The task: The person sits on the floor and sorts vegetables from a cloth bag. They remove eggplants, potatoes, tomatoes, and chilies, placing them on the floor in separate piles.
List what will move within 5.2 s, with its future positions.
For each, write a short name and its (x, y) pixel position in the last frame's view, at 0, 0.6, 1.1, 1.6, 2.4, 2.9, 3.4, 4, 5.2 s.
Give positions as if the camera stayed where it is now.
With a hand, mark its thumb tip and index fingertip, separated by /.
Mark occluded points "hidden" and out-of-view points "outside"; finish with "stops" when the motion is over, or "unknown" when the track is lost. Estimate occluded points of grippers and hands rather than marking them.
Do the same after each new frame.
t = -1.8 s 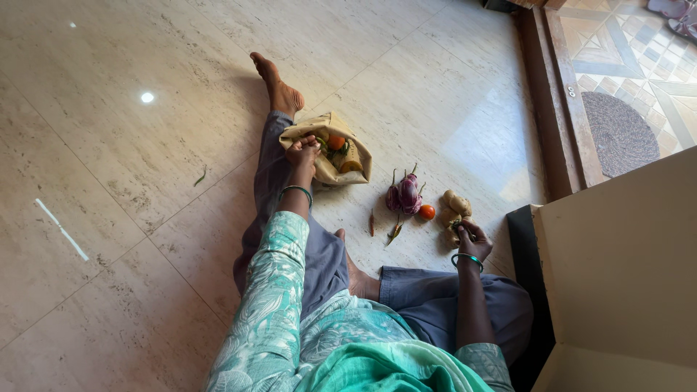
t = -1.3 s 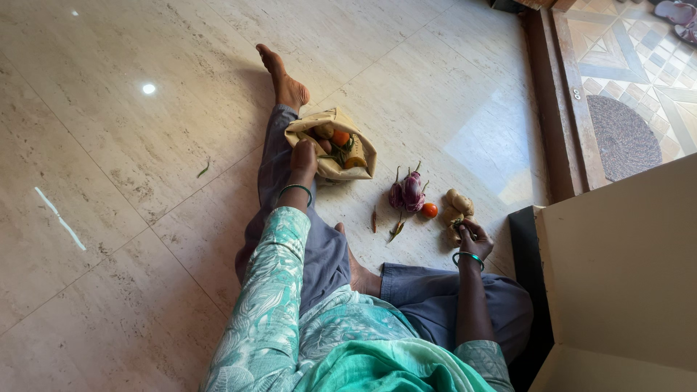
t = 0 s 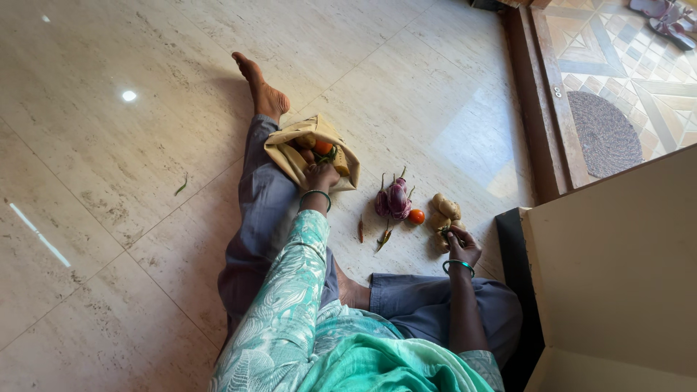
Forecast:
small bunch of dark green vegetables: (445, 232) (443, 228) (443, 230) (403, 228) (375, 247) (376, 243) (392, 235) (377, 234) (422, 237)
green chili: hidden hidden (332, 153) (361, 198) (363, 249) (363, 245) (360, 238) (366, 225) (366, 229)
left hand: (334, 173)/(331, 173) (337, 168)/(333, 160) (329, 163)/(329, 159) (363, 207)/(362, 196) (376, 254)/(378, 241) (376, 251)/(375, 239) (373, 240)/(369, 229) (366, 230)/(363, 228) (337, 177)/(340, 159)
right hand: (450, 230)/(452, 224) (445, 226)/(448, 220) (444, 227)/(447, 221) (404, 231)/(408, 223) (378, 247)/(372, 242) (377, 245)/(372, 240) (394, 234)/(392, 228) (385, 238)/(376, 225) (425, 240)/(423, 230)

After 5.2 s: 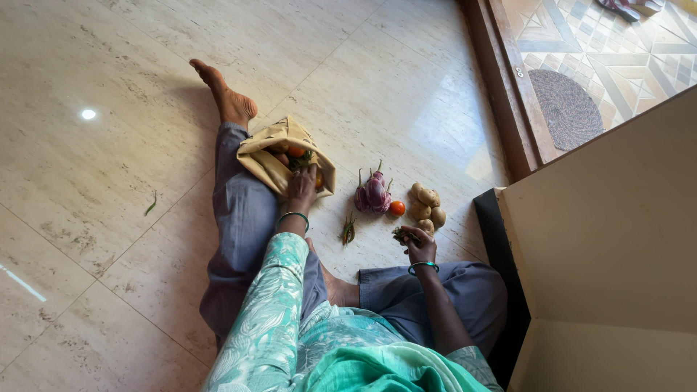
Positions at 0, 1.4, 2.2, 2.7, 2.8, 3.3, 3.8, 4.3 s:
large red and yellow tomato: (317, 180) (348, 242) (350, 235) (354, 244) (356, 242) (352, 239) stops
left hand: (313, 182)/(314, 164) (359, 241)/(349, 235) (355, 239)/(344, 226) (361, 249)/(354, 231) (363, 247)/(349, 232) (351, 235)/(349, 226) (359, 242)/(346, 226) (358, 244)/(352, 225)
right hand: (405, 237)/(403, 227) (369, 246)/(360, 237) (373, 249)/(361, 234) stops

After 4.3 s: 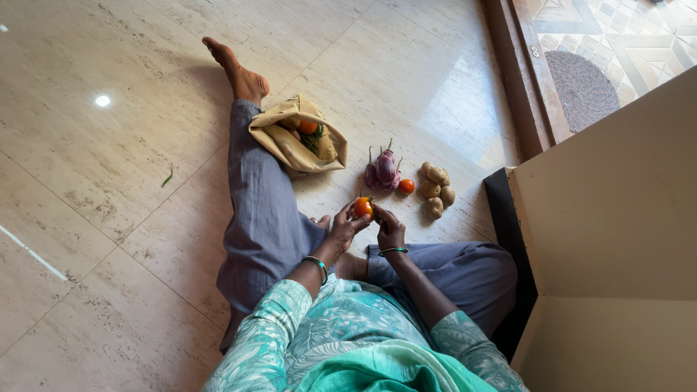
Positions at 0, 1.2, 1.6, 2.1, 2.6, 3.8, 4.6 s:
large red and yellow tomato: (364, 208) (367, 213) (367, 222) (387, 215) (397, 208) stops
small bunch of dark green vegetables: hidden hidden hidden hidden (405, 202) (405, 216) (404, 218)
left hand: (369, 217)/(362, 200) (371, 222)/(362, 201) (372, 234)/(366, 205) (366, 225)/(368, 204) (311, 159)/(315, 149) (317, 128)/(312, 119) (314, 140)/(311, 133)
right hand: (384, 220)/(376, 204) (385, 222)/(378, 204) (381, 226)/(374, 208) (378, 223)/(388, 205) (390, 215)/(401, 196) (410, 218)/(409, 205) (408, 219)/(407, 207)

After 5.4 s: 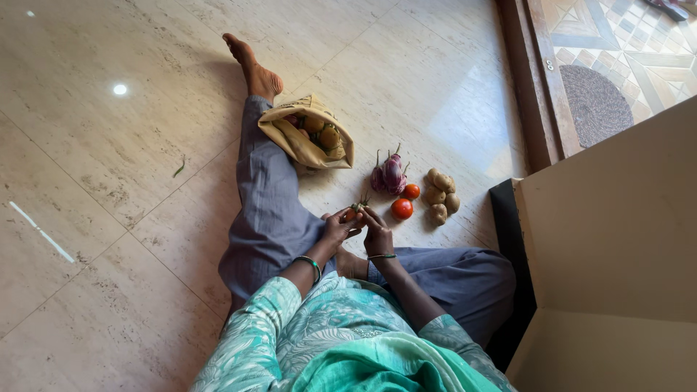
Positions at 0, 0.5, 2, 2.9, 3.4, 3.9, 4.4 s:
orange tomato: (350, 216) (365, 217) (428, 219) hidden hidden hidden (426, 218)
small bunch of dark green vegetables: (360, 208) hidden hidden (422, 218) (420, 213) (417, 212) (383, 218)
left hand: (360, 214)/(358, 206) (369, 212)/(365, 208) (346, 179)/(348, 161) (313, 152)/(312, 138) (314, 153)/(303, 136) (314, 147)/(304, 128) (318, 139)/(302, 123)
right hand: (373, 225)/(363, 209) (382, 224)/(378, 208) (428, 210)/(434, 218) (417, 218)/(424, 206) (416, 215)/(422, 204) (416, 212)/(419, 202) (384, 219)/(385, 208)

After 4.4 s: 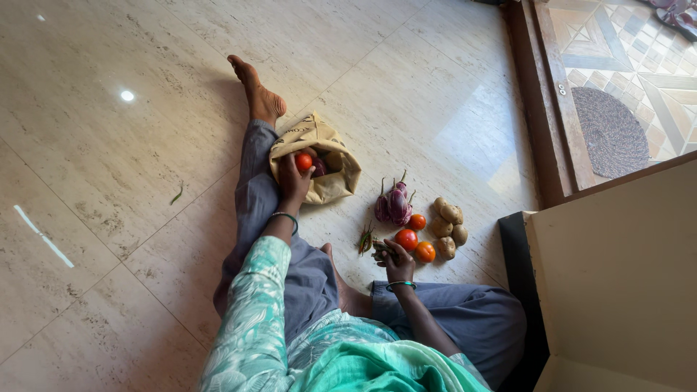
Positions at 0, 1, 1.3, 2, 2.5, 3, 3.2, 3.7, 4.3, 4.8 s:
small red tomato: (303, 161) (368, 252) (361, 246) (361, 241) (362, 244) (364, 243) (365, 245) (364, 246) (370, 248) (361, 242)
left hand: (315, 168)/(298, 152) (373, 252)/(372, 245) (370, 246)/(367, 241) (367, 241)/(364, 235) (368, 243)/(362, 236) (367, 243)/(366, 234) (366, 241)/(367, 233) (372, 247)/(368, 237) (372, 247)/(372, 236) (370, 246)/(363, 235)

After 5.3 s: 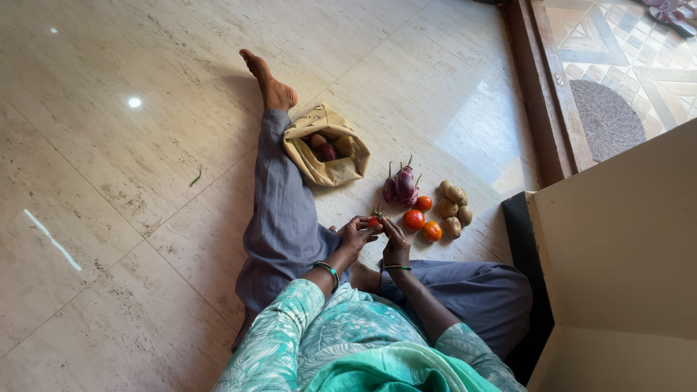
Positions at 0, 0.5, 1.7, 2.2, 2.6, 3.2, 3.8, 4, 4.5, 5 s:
small bunch of dark green vegetables: (381, 217) (386, 218) (392, 225) (389, 228) (395, 226) (422, 228) (426, 222) (426, 220) (387, 221) (384, 225)
left hand: (379, 224)/(374, 217) (383, 227)/(379, 218) (386, 230)/(374, 216) (389, 229)/(374, 216) (390, 237)/(379, 219) (380, 226)/(371, 211) stops
right hand: (392, 238)/(384, 217) (395, 236)/(388, 215) (391, 227)/(392, 218) (391, 231)/(389, 222) (395, 231)/(393, 221) (431, 230)/(428, 224) (429, 220)/(428, 213) (430, 221)/(430, 215) (393, 228)/(387, 217) (386, 232)/(386, 223)

